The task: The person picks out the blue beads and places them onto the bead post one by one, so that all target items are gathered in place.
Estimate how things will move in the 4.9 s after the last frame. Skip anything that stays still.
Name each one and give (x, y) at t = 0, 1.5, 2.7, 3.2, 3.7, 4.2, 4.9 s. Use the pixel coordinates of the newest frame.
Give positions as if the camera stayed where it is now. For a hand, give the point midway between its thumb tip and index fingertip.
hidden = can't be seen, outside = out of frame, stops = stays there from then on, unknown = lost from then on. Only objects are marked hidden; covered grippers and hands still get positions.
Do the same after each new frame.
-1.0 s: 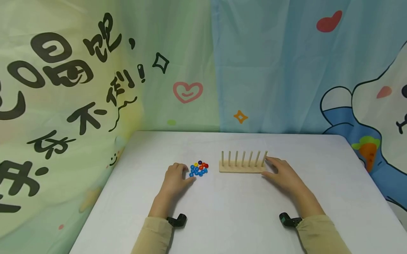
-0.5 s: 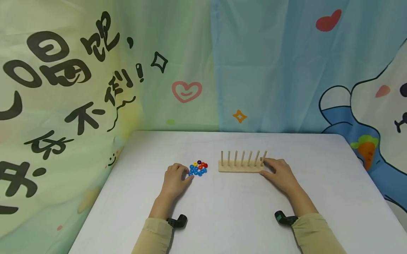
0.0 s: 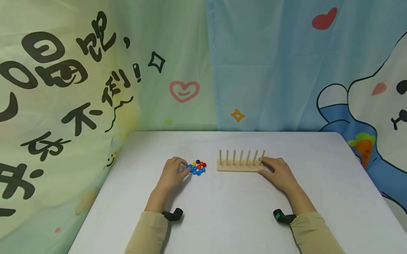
blue bead: (189, 167) (220, 150) (220, 162) stops
left hand: (194, 166) (226, 150) (225, 161) (225, 162) (214, 158) (193, 162) (192, 167)

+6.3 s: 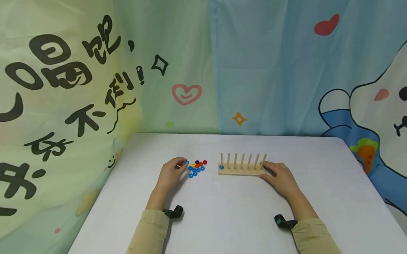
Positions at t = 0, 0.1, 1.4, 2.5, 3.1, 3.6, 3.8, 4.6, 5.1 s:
blue bead: (187, 162) (189, 160) (221, 151) (222, 164) stops
left hand: (193, 162) (194, 159) (226, 152) (226, 163) (223, 162) (202, 160) (196, 162) (196, 166) (196, 167)

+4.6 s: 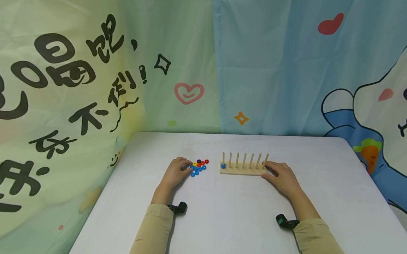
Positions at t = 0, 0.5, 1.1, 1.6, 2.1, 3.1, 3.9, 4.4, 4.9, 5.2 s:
blue bead: (191, 167) (192, 167) (192, 162) (199, 152) (215, 148) (223, 154) (223, 164) stops
left hand: (198, 165) (198, 166) (198, 161) (205, 152) (220, 148) (229, 154) (228, 162) (223, 162) (203, 166) (201, 170)

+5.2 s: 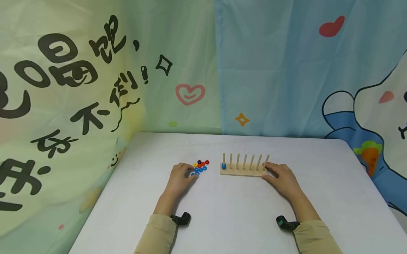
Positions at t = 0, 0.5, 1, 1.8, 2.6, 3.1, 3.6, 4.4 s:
blue bead: (193, 174) (193, 174) (192, 170) (210, 152) (224, 153) (224, 159) (224, 163) (224, 163)
left hand: (201, 171) (200, 174) (200, 171) (217, 152) (231, 153) (230, 158) (229, 162) (218, 161)

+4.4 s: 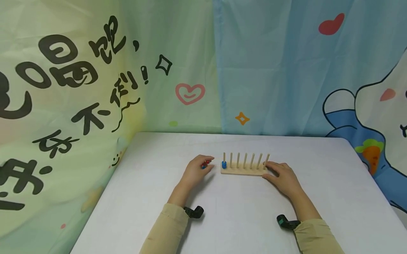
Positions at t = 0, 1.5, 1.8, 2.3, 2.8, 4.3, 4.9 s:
blue bead: hidden (198, 172) (197, 171) (204, 160) (217, 146) (224, 153) (224, 158)
left hand: (218, 161) (203, 172) (203, 170) (209, 160) (223, 147) (229, 154) (229, 158)

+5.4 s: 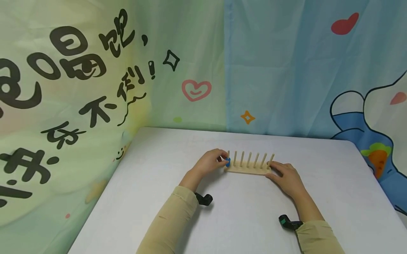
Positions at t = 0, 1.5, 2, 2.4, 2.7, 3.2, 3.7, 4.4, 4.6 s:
blue bead: (200, 166) (200, 166) (200, 165) (200, 165) (200, 163) (210, 151) (221, 147) (229, 151) (229, 152)
left hand: (233, 159) (205, 164) (205, 165) (205, 165) (206, 162) (215, 152) (227, 147) (234, 151) (234, 153)

